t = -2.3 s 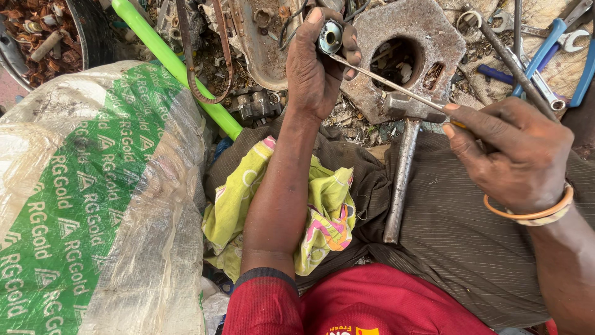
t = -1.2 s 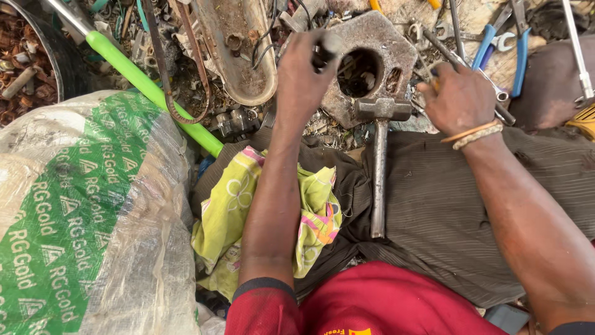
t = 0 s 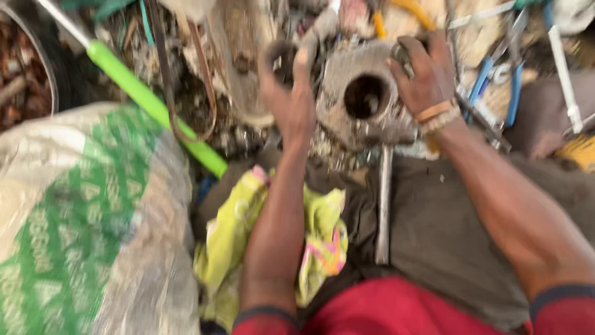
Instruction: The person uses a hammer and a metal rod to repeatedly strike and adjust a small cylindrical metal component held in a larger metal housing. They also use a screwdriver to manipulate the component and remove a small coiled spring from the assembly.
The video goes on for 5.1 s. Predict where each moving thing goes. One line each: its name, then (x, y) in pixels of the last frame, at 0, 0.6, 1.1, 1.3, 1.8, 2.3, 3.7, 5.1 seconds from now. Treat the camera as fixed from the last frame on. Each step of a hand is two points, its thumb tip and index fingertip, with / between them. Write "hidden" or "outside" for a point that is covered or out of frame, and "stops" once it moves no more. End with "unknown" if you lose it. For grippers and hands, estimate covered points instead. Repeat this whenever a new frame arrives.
small cylindrical metal component: (402, 56) (411, 47) (489, 156) (514, 191) (442, 283) (300, 80) (338, 95) (338, 107)
orange-handled screwdriver: (430, 140) (430, 140) (430, 140) (430, 140) (430, 140) (430, 140) (457, 103) (471, 113)
left hand: (305, 47)/(287, 34) (288, 83)/(263, 73) (359, 280)/(345, 242) (366, 330)/(355, 308) outside/(433, 269) (314, 83)/(301, 62) (378, 121)/(356, 67) (382, 129)/(357, 96)
right hand: (390, 57)/(401, 38) (396, 59)/(410, 40) (533, 153)/(492, 149) (565, 193)/(531, 183) (469, 265)/(431, 242) (481, 23)/(480, 31) (450, 116)/(426, 98) (452, 120)/(435, 105)

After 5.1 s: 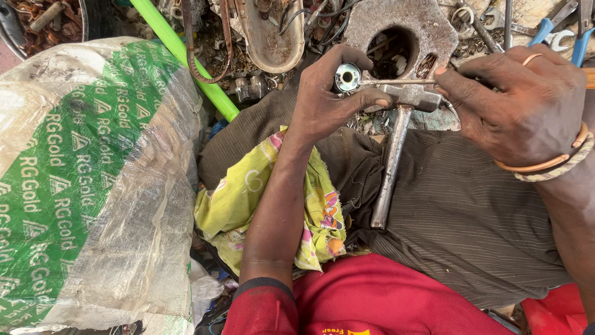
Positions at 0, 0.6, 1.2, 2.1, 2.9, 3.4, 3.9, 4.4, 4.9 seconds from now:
small cylindrical metal component: (348, 77) (351, 80) (352, 77) (368, 63) (413, 91) (428, 100) (435, 61) (443, 22) (433, 36)
orange-handled screwdriver: (470, 81) (466, 90) (464, 93) (507, 60) (530, 29) stops
left hand: (389, 103)/(368, 67) (390, 109)/(372, 71) (388, 98)/(365, 72) (386, 77)/(370, 45) (313, 51)/(312, 39) (309, 62)/(309, 52) (313, 53)/(315, 45) (317, 45)/(312, 36) (321, 43)/(317, 34)
right hand: (458, 96)/(441, 77) (457, 100)/(438, 85) (464, 104)/(436, 86) (479, 60)/(498, 54) (400, 102)/(423, 92) (403, 102)/(428, 93) unknown

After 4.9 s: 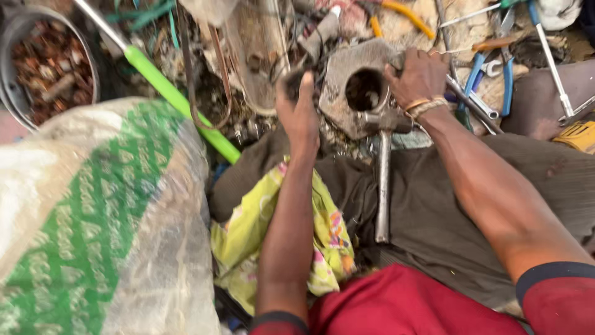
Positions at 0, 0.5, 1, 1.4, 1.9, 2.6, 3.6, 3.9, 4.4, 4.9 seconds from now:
small cylindrical metal component: (398, 63) (411, 31) (364, 67) (354, 75) (327, 79) (325, 96) (327, 87) (331, 89) (326, 96) (317, 103)
orange-handled screwdriver: (474, 47) (474, 47) (474, 47) (474, 47) (474, 47) (457, 46) (414, 107) (422, 110) (416, 111) (405, 116)
left hand: (307, 77)/(302, 71) (309, 85)/(304, 78) (368, 97)/(347, 57) (368, 98)/(347, 62) (343, 89)/(330, 68) (309, 78)/(335, 83) (312, 77)/(332, 76) (320, 80)/(336, 80) (312, 81)/(329, 86) (309, 85)/(324, 91)
right hand: (388, 50)/(406, 47) (387, 56)/(406, 51) (368, 79)/(359, 53) (373, 67)/(351, 61) (418, 33)/(416, 22) (430, 38)/(426, 31) (377, 108)/(374, 88) (386, 112)/(373, 89) (376, 115)/(367, 100) (368, 117)/(358, 106)

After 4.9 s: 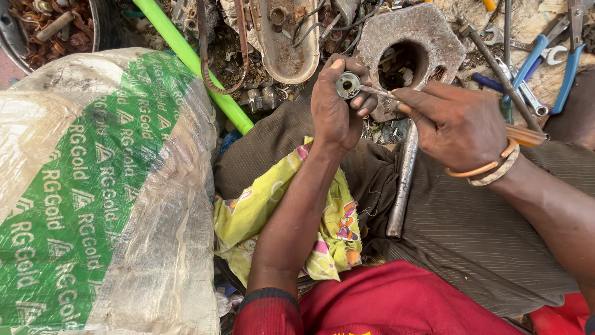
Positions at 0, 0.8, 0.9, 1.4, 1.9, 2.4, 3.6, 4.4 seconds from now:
small cylindrical metal component: (348, 85) (357, 74) (350, 73) (378, 92) (379, 86) (381, 79) (391, 79) (479, 165)
orange-handled screwdriver: (451, 114) (534, 100) (538, 107) (510, 172) (571, 156) (465, 190) outside outside
left hand: (341, 63)/(358, 72) (350, 62)/(362, 50) (361, 75)/(358, 56) (399, 121)/(373, 81) (396, 113)/(372, 75) (393, 109)/(368, 66) (392, 105)/(378, 63) (458, 159)/(468, 130)
right hand: (403, 108)/(395, 95) (504, 36)/(510, 16) (507, 42)/(519, 18) (459, 104)/(466, 72) (481, 124)/(470, 113) (453, 143)/(458, 119) (507, 138)/(526, 136) (465, 190)/(519, 158)

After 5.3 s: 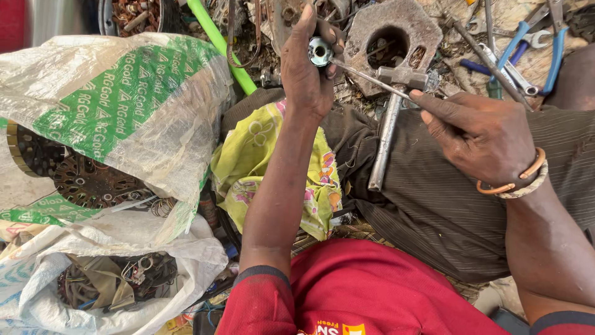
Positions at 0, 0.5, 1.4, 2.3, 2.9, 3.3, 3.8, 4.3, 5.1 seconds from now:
small cylindrical metal component: (320, 51) (319, 52) (323, 58) (310, 55) (353, 65) (393, 87) (457, 63) (461, 57) outside
orange-handled screwdriver: (418, 101) (417, 107) (414, 120) (383, 107) (403, 90) (416, 80) (431, 68) stops
left hand: (301, 17)/(321, 40) (301, 13)/(322, 35) (280, 20)/(329, 47) (265, 32)/(305, 38) (352, 62)/(353, 49) (402, 102)/(380, 73) (366, 108)/(348, 79) (371, 123)/(362, 96) (316, 41)/(312, 37)
right hand: (423, 118)/(417, 96) (425, 123)/(415, 102) (416, 127)/(404, 108) (394, 132)/(385, 101) (473, 53)/(501, 15) (410, 82)/(390, 79) (445, 66)/(457, 54) (441, 69)/(457, 60) outside

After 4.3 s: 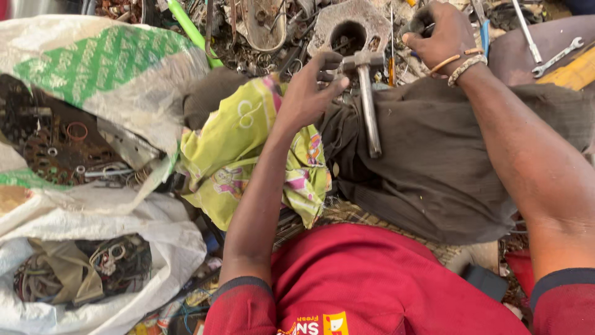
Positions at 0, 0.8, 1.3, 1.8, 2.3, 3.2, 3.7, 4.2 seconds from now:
small cylindrical metal component: (422, 22) outside outside outside outside (372, 0) outside (385, 1)
left hand: (346, 79)/(336, 56) (293, 21)/(288, 18) (293, 11)/(290, 10) (296, 13)/(292, 12) (296, 11)/(293, 9) (296, 15)/(294, 13) (298, 17)/(294, 15) (299, 12)/(295, 10)
right hand: (406, 35)/(419, 26) outside outside outside outside outside outside (372, 6)/(392, 3)

